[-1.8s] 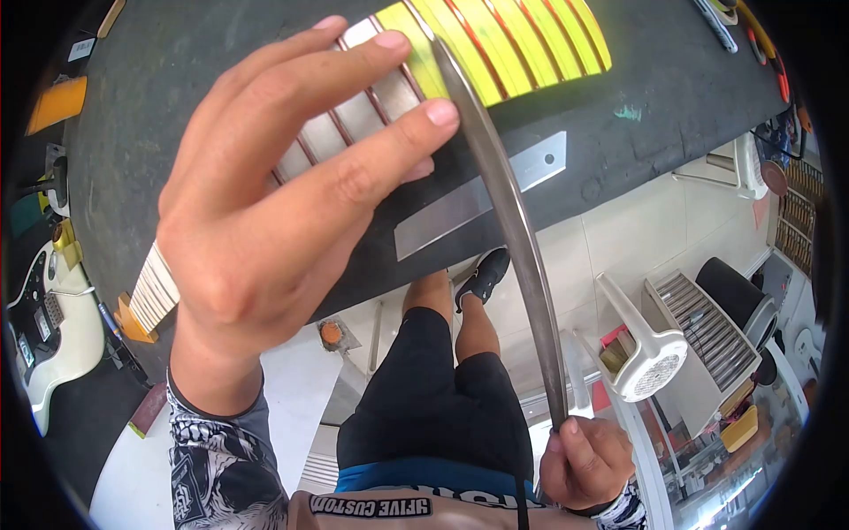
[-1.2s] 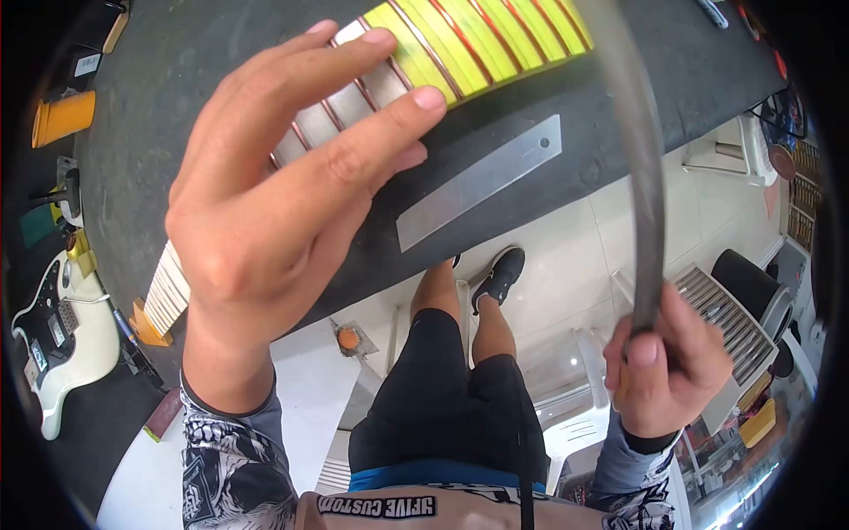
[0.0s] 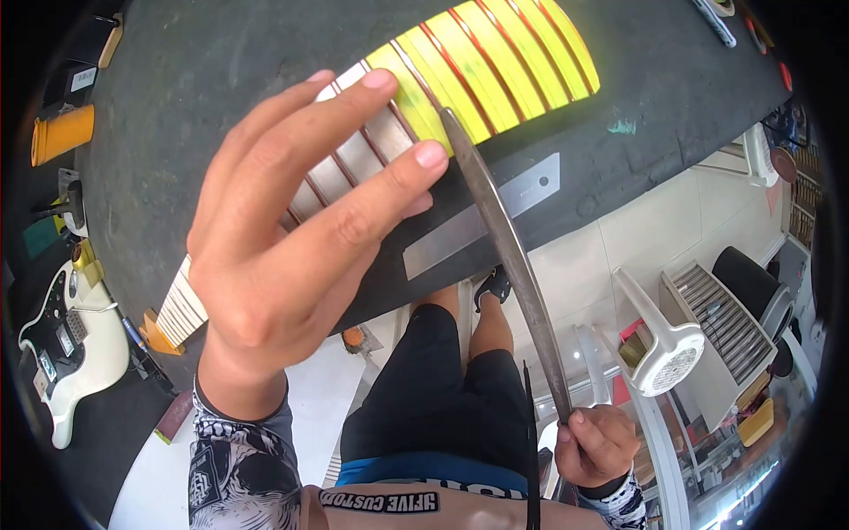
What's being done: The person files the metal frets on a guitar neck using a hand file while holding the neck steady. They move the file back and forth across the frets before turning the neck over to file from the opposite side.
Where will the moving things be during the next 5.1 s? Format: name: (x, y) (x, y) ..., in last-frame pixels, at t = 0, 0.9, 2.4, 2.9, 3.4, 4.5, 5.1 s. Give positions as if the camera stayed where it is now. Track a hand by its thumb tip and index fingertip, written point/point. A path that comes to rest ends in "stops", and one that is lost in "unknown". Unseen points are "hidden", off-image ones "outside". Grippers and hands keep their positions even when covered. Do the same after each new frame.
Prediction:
long metal hand file: (517, 265) (504, 246) (498, 202) (488, 181) (456, 151) (565, 213) (560, 257)
left hand: (384, 195)/(428, 150) (389, 202)/(424, 148) (367, 191)/(413, 147) (360, 192)/(402, 154) (362, 186)/(399, 142) (365, 181)/(394, 134) (375, 191)/(441, 140)
right hand: (560, 428)/(568, 412) (552, 421)/(560, 399) (547, 394)/(546, 370) (548, 383)/(545, 353) (513, 246)/(505, 149) (580, 419)/(590, 400) (586, 432)/(591, 415)

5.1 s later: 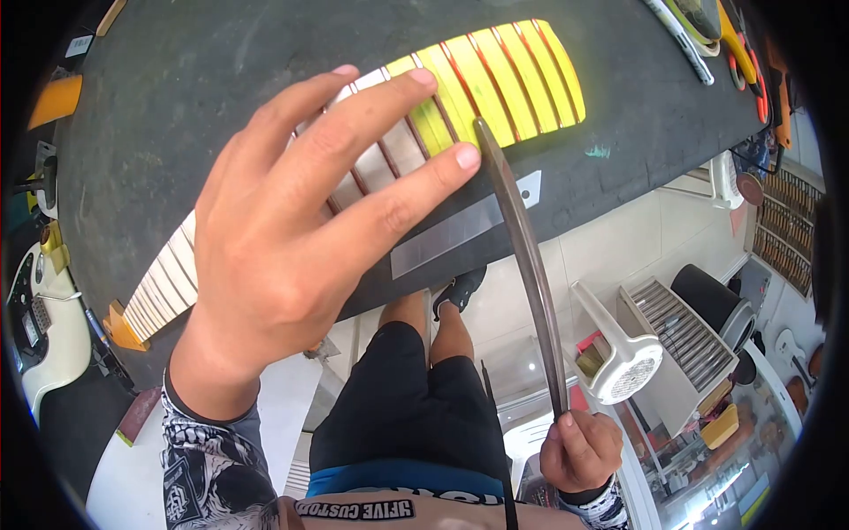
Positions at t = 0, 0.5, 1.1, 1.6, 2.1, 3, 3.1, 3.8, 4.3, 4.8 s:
long metal hand file: (531, 265) (645, 288) (495, 317) (491, 310) (477, 297) hidden hidden (661, 307) (566, 295) (542, 282)
left hand: (375, 189)/(451, 147) (360, 178)/(450, 173) (358, 178)/(443, 177) (365, 179)/(450, 175) (399, 187)/(458, 115) (405, 206)/(390, 25) (408, 204)/(397, 35) (418, 239)/(409, 121) (426, 262)/(479, 218) (420, 249)/(480, 207)
right hand: (556, 430)/(563, 412) (561, 400)/(586, 378) (479, 355)/(485, 345) (473, 352)/(482, 341) (461, 339)/(465, 333) (450, 309)/(456, 311) (463, 282)/(468, 281) (619, 360)/(619, 343) (557, 441)/(570, 434) (552, 454)/(557, 439)

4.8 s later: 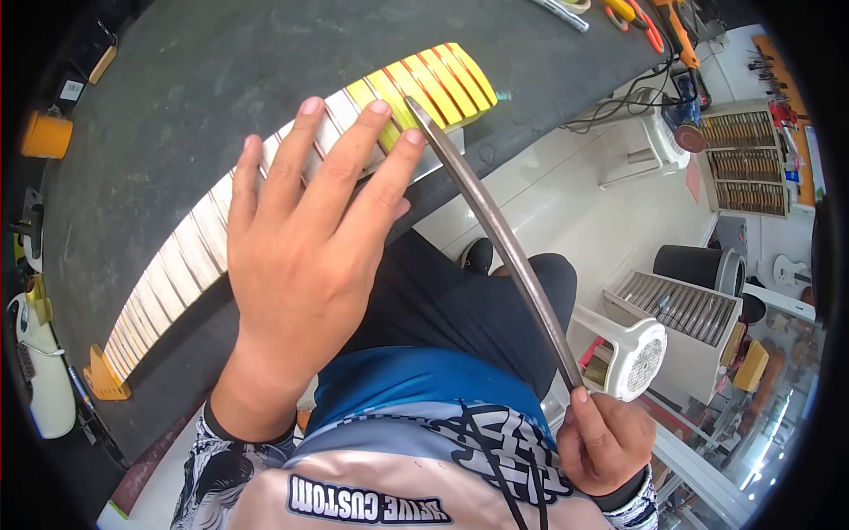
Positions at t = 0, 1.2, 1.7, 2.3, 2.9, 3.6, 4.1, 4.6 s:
long metal hand file: (503, 238) (502, 238) (452, 152) (441, 139) (442, 144) (467, 203) (458, 189) (451, 148)
right hand: (585, 420)/(580, 384) (574, 413)/(571, 380) (545, 351)/(540, 285) (550, 321)/(528, 262) (552, 344)/(542, 280) (573, 396)/(568, 345) (568, 387)/(563, 332) (555, 358)/(546, 298)

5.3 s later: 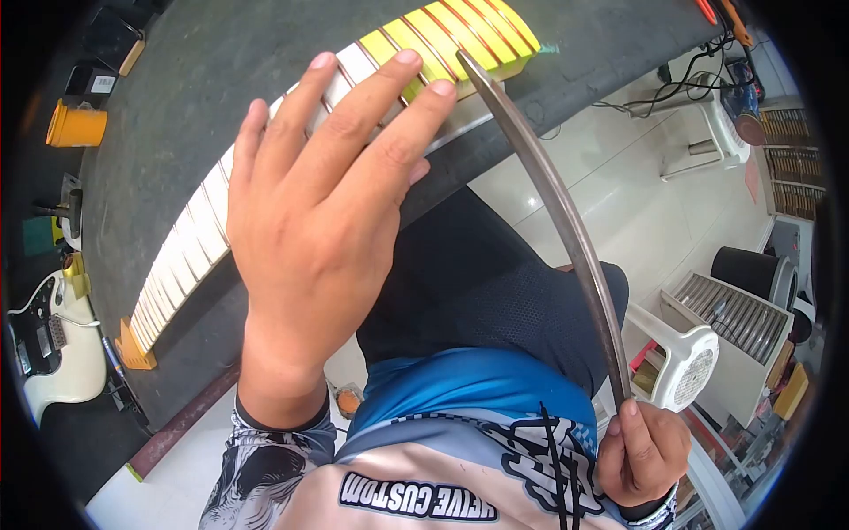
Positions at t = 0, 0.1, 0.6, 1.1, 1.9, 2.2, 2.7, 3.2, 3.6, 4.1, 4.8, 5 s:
long metal hand file: (562, 212) (562, 211) (550, 196) (501, 117) (587, 155) (555, 205) (528, 160) (538, 169) (439, 54) (558, 198) (542, 234) (535, 227)
left hand: (396, 152)/(427, 92) (394, 153)/(429, 91) (389, 153)/(427, 93) (390, 150)/(424, 90) (388, 152)/(423, 90) (392, 151)/(427, 89) (381, 153)/(427, 91) (384, 155)/(429, 89) (387, 157)/(428, 86) (388, 156)/(413, 71) (348, 169)/(300, 63) (345, 164)/(296, 66)
right hand: (626, 427)/(631, 396) (626, 426)/(628, 394) (622, 415)/(620, 381) (595, 321)/(582, 254) (643, 373)/(645, 330) (616, 420)/(617, 388) (617, 393)/(612, 344) (611, 403)/(610, 360) (561, 213)/(518, 134) (637, 422)/(641, 378) (606, 436)/(609, 391) (606, 435)/(608, 399)

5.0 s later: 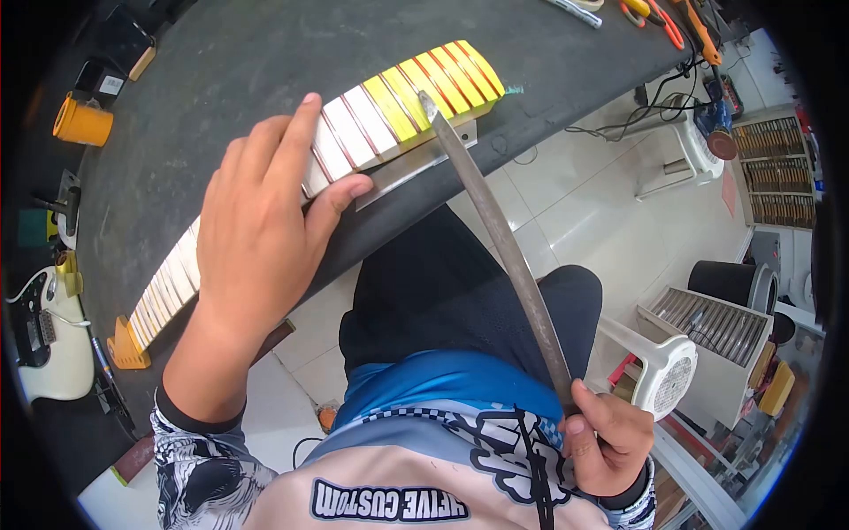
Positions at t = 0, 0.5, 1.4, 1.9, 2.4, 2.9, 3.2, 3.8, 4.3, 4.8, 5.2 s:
long metal hand file: (501, 238) (435, 118) (499, 245) (426, 117) (469, 215) (489, 256) (423, 126) (420, 111) (500, 240) (495, 260) (436, 132)
left hand: (347, 183)/(312, 100) (358, 189)/(310, 100) (396, 232)/(400, 129) (427, 230)/(401, 133) (430, 236)/(400, 134) (432, 249)/(399, 128) (433, 249)/(395, 122) (432, 253)/(395, 119) (432, 242)/(409, 125) (431, 243)/(408, 126) (432, 243)/(402, 119)
right hand: (575, 418)/(571, 382) (526, 279)/(504, 209) (578, 416)/(579, 378) (550, 296)/(522, 222) (588, 401)/(581, 348) (589, 429)/(591, 376) (542, 312)/(528, 243) (530, 271)/(511, 197) (579, 418)/(583, 384) (580, 427)/(581, 392) (532, 306)/(519, 239)

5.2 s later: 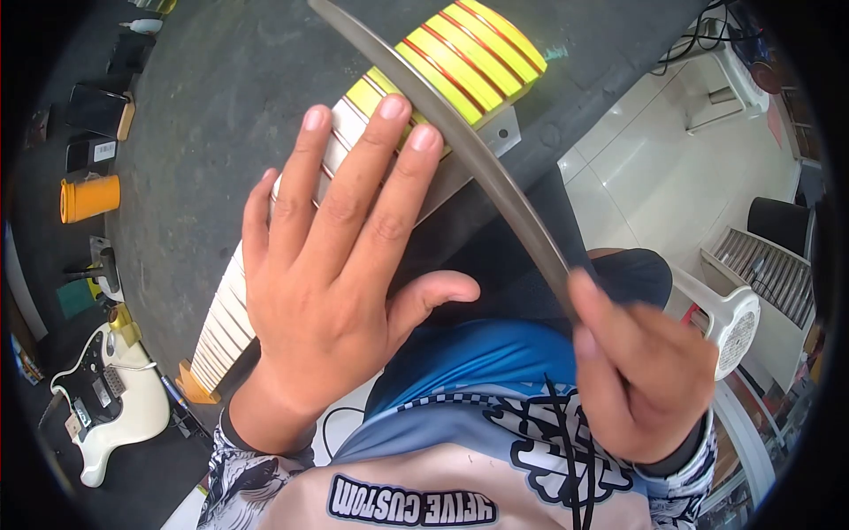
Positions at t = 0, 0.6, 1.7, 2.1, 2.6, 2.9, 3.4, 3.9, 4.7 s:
long metal hand file: (458, 135) (481, 163) (614, 193) (631, 186) (562, 150) (547, 143) (478, 136) (589, 222) (537, 257)
left hand: (477, 284)/(407, 133) (478, 285)/(411, 131) (387, 278)/(329, 207) (408, 303)/(346, 216) (390, 293)/(337, 221) unknown
right hand: (596, 344)/(582, 283) (609, 366)/(593, 311) (641, 429)/(647, 381) (625, 436)/(641, 390) (594, 368)/(597, 312) (592, 344)/(586, 281) (560, 266)/(542, 186) (643, 449)/(657, 405) (627, 449)/(628, 420)

